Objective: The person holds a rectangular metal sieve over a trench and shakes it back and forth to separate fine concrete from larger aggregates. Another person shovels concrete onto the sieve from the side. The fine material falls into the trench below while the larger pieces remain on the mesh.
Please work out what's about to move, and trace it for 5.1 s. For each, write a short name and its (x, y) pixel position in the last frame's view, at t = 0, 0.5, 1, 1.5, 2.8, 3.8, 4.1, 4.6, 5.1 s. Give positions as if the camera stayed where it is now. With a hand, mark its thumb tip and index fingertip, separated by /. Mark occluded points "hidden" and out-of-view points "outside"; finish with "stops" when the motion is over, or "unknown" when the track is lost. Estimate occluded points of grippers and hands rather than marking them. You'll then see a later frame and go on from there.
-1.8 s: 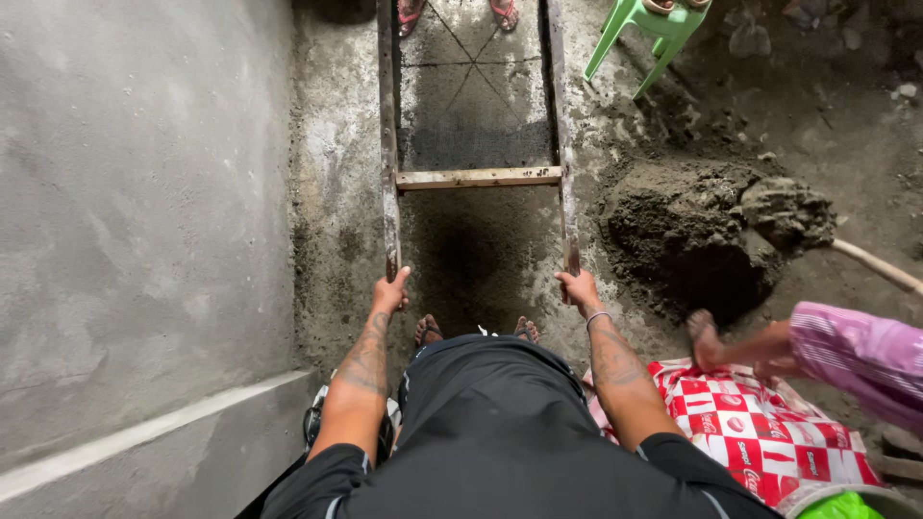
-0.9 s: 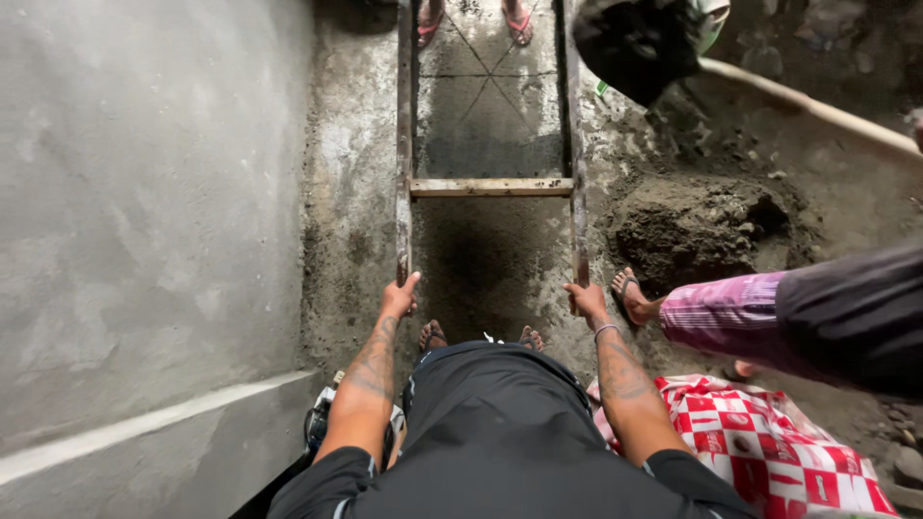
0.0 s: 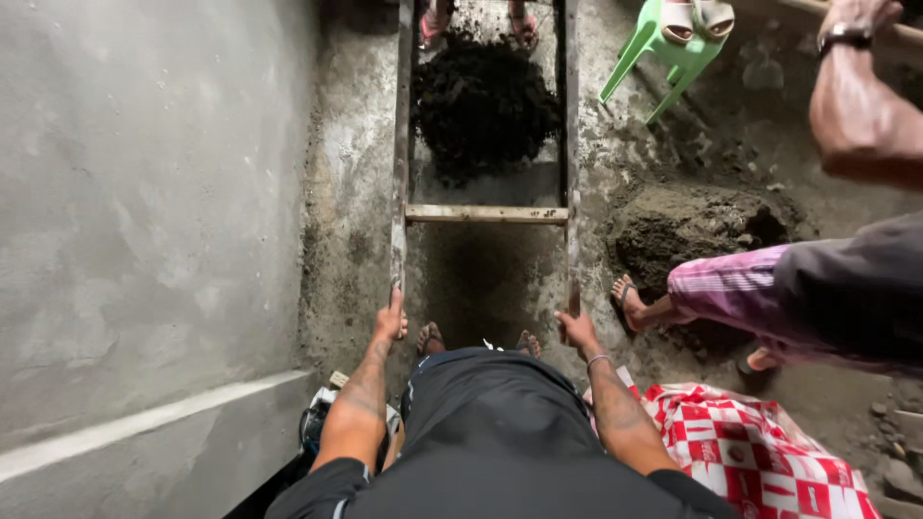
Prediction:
wooden-framed mesh sieve: (486, 101) (501, 75) (496, 127) (502, 70) (497, 113) (491, 109) (502, 87) (496, 122) (505, 71)
left hand: (405, 283)/(414, 316) (414, 220)/(426, 274) (414, 318)/(424, 362) (406, 172)/(420, 217) (407, 316)/(416, 359) (419, 297)/(418, 342) (410, 187)/(416, 227) (415, 317)/(417, 360) (412, 224)/(420, 276)
right hand: (545, 311)/(553, 321) (592, 226)/(575, 272) (581, 321)/(562, 360) (611, 175)/(594, 209) (574, 320)/(555, 358) (577, 297)/(559, 338) (605, 192)/(588, 228) (576, 319)/(558, 354) (598, 225)/(580, 256)

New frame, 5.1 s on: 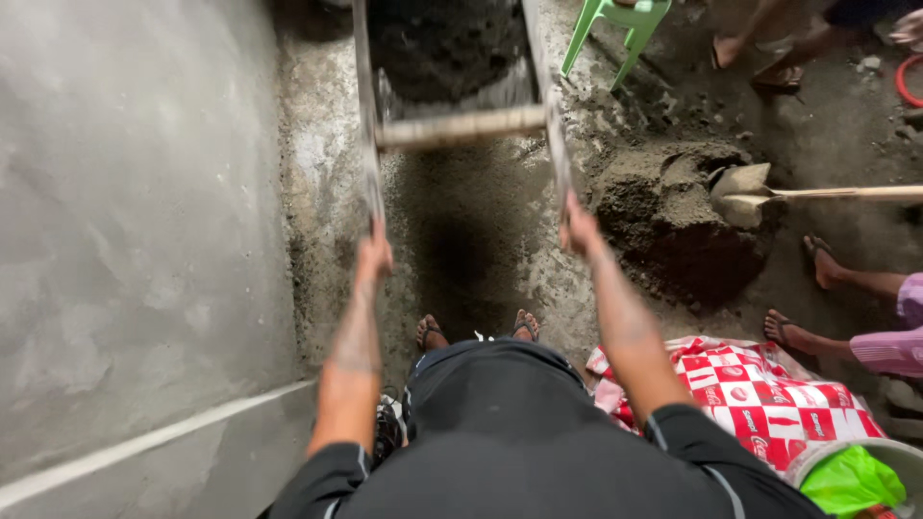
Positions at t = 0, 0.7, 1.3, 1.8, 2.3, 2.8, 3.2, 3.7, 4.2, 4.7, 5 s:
wooden-framed mesh sieve: (450, 49) (446, 41) (454, 98) (448, 40) (455, 71) (444, 60) (449, 73) (453, 68) (450, 52) (451, 93) (453, 65)
left hand: (383, 212)/(399, 262) (374, 172)/(385, 222) (408, 310)/(411, 320) (380, 211)/(397, 262) (396, 267)/(410, 311) (390, 263)/(407, 302) (397, 265)/(406, 311) (397, 270)/(409, 308) (388, 216)/(397, 261) (401, 299)/(414, 343) (397, 257)/(407, 300)
right hand: (563, 187)/(553, 222) (559, 152)/(549, 182) (561, 276)/(549, 313) (565, 183)/(548, 236) (560, 243)/(546, 289) (557, 234)/(548, 272) (559, 243)/(546, 289) (560, 248)/(550, 284) (547, 194)/(543, 247) (559, 275)/(549, 321) (549, 237)/(555, 275)

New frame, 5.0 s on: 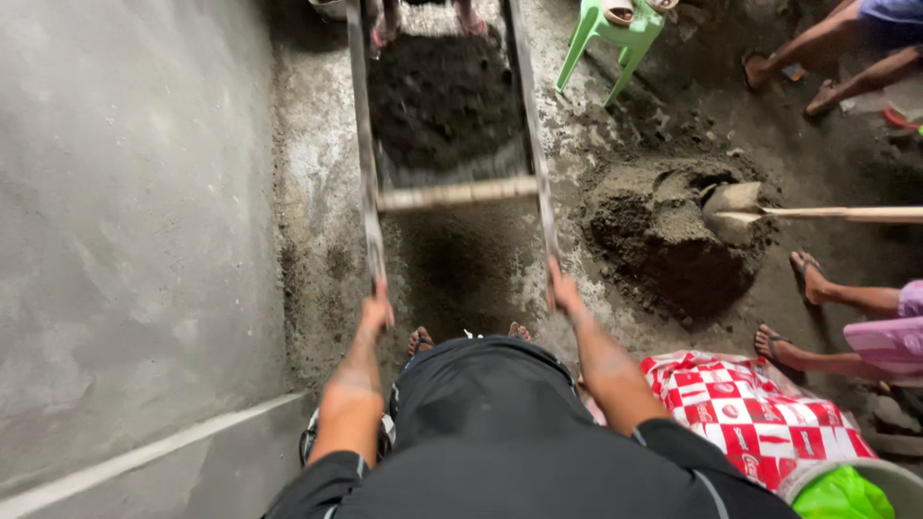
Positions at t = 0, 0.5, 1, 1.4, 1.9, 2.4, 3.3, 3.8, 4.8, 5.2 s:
wooden-framed mesh sieve: (447, 84) (448, 85) (449, 75) (448, 96) (449, 78) (453, 120) (450, 117) (447, 73) (448, 88) (451, 127)
left hand: (389, 274)/(399, 317) (390, 289)/(399, 331) (377, 231)/(388, 276) (387, 286)/(396, 326) (382, 233)/(391, 284) (398, 316)/(410, 357) (383, 309)/(408, 353) (367, 188)/(388, 241) (369, 205)/(382, 257) (395, 322)/(405, 354)
right hand: (542, 255)/(547, 292) (546, 266)/(540, 304) (540, 216)/(539, 252) (550, 262)/(542, 293) (547, 214)/(540, 267) (557, 296)/(547, 331) (554, 294)/(539, 340) (561, 179)/(548, 215) (571, 179)/(552, 224) (558, 305)/(543, 342)

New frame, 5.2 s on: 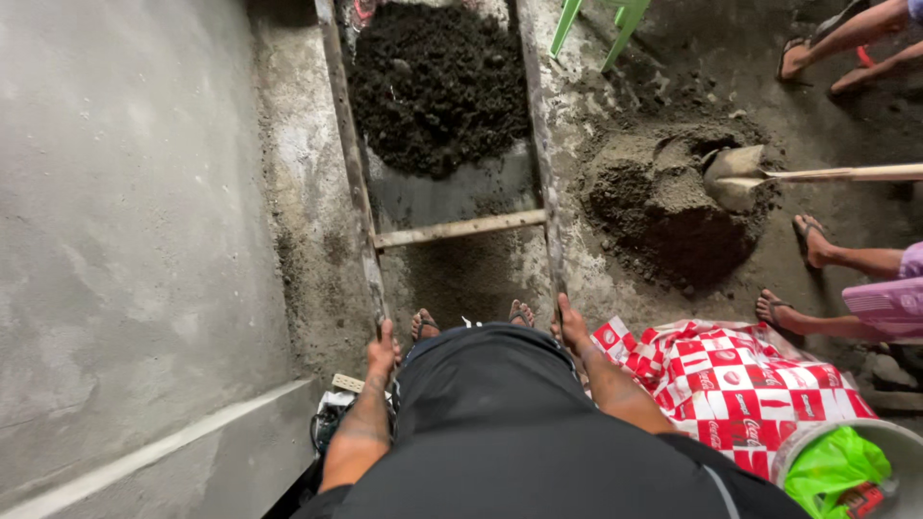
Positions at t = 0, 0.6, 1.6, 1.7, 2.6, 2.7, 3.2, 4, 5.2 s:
wooden-framed mesh sieve: (441, 107) (441, 62) (442, 79) (443, 89) (440, 101) (442, 104) (425, 62) (431, 53) (442, 85)
left hand: (395, 311)/(407, 342) (380, 232)/(393, 275) (387, 280)/(401, 317) (395, 300)/(411, 337) (396, 305)/(411, 344) (396, 307)/(410, 340) (361, 179)/(373, 234) (362, 172)/(369, 218) (387, 277)/(400, 315)
right hand: (559, 286)/(545, 323) (549, 199)/(543, 243) (555, 249)/(550, 269) (563, 274)/(553, 300) (559, 279)/(545, 318) (560, 280)/(544, 318) (551, 147)/(541, 183) (548, 142)/(539, 183) (553, 228)/(543, 264)

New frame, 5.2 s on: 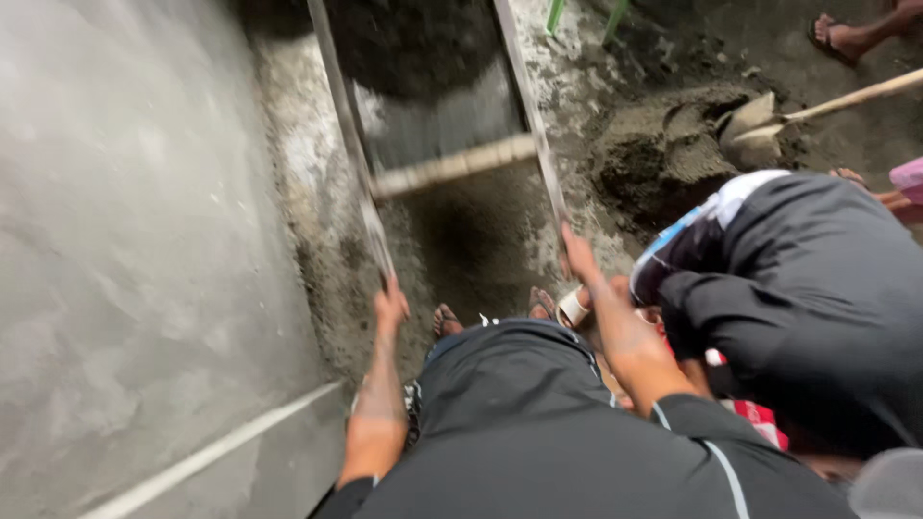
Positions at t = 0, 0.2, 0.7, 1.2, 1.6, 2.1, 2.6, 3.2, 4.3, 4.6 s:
wooden-framed mesh sieve: (428, 66) (428, 84) (416, 47) (433, 78) (416, 49) (429, 77) (416, 39) (421, 47) (413, 31) (420, 72)
left hand: (395, 267)/(411, 305) (404, 297)/(415, 328) (343, 170)/(374, 214) (397, 286)/(418, 324) (347, 163)/(369, 207) (399, 288)/(420, 330) (361, 208)/(385, 245) (375, 211)/(392, 251) (350, 149)/(371, 187) (402, 286)/(422, 331)
right hand: (557, 202)/(551, 239) (553, 261)/(545, 290) (545, 113)/(539, 159) (556, 251)/(564, 277) (534, 123)/(544, 165) (554, 257)/(553, 287) (554, 150)/(547, 193) (544, 163)/(548, 202) (548, 100)/(539, 149) (562, 247)/(583, 262)

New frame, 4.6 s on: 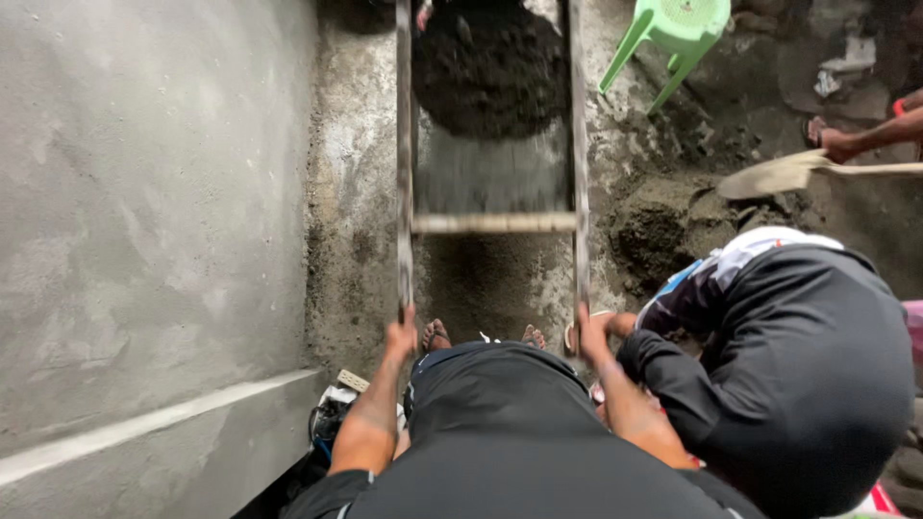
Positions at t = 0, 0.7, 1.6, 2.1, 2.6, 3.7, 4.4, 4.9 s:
wooden-framed mesh sieve: (492, 104) (496, 76) (498, 66) (497, 113) (499, 75) (495, 126) (498, 96) (496, 120)
left hand: (418, 297)/(425, 345) (410, 177)/(417, 234) (420, 172)/(420, 222) (420, 303)/(426, 349) (407, 193)/(424, 244) (436, 314)/(430, 336) (414, 193)/(415, 245) (439, 337)/(434, 345)
right hand: (580, 299)/(597, 319) (604, 177)/(587, 213) (613, 167)/(589, 207) (577, 305)/(563, 333) (603, 189)/(583, 237) (577, 309)/(572, 327) (612, 188)/(585, 240) (551, 325)/(557, 335)

